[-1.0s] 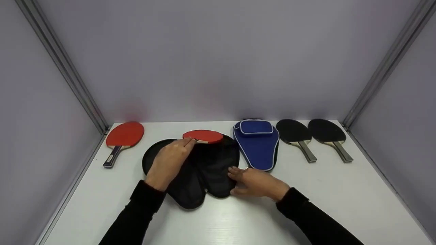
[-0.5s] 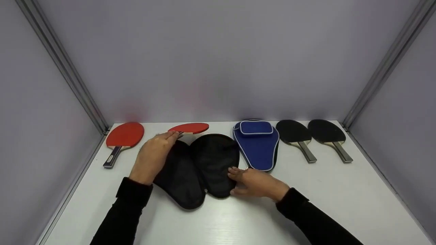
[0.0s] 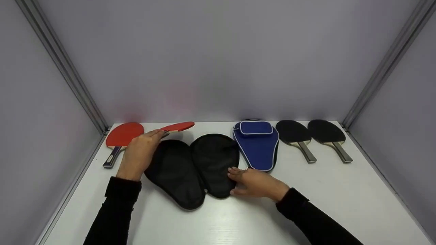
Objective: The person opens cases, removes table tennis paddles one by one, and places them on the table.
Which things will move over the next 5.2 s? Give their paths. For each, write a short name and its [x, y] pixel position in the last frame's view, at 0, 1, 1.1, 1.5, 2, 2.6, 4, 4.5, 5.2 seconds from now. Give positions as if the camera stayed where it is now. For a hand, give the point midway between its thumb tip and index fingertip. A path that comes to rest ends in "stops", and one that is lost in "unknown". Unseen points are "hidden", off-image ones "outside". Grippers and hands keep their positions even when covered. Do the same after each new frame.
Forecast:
red table tennis paddle: [174, 129] [162, 132] [162, 132] [161, 133] stops
black paddle case with white piping: [194, 169] [194, 169] [194, 169] [195, 172] [195, 172] [195, 172] [199, 170] [204, 168] [210, 166]
left hand: [163, 135] [152, 140] [152, 141] [155, 144] [151, 152] [149, 155] [159, 135] [173, 132] [194, 140]

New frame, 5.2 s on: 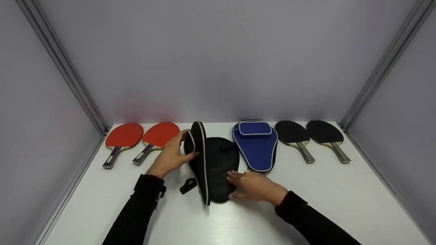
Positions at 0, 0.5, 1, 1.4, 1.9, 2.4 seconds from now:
black paddle case with white piping: [210, 167] [211, 168] [208, 170] [207, 168] [206, 163] [203, 151]
left hand: [194, 141] [198, 147] [200, 148] [214, 170] [213, 183] [209, 169]
right hand: [230, 186] [231, 187] [239, 182] [243, 173] [247, 168] [251, 165]

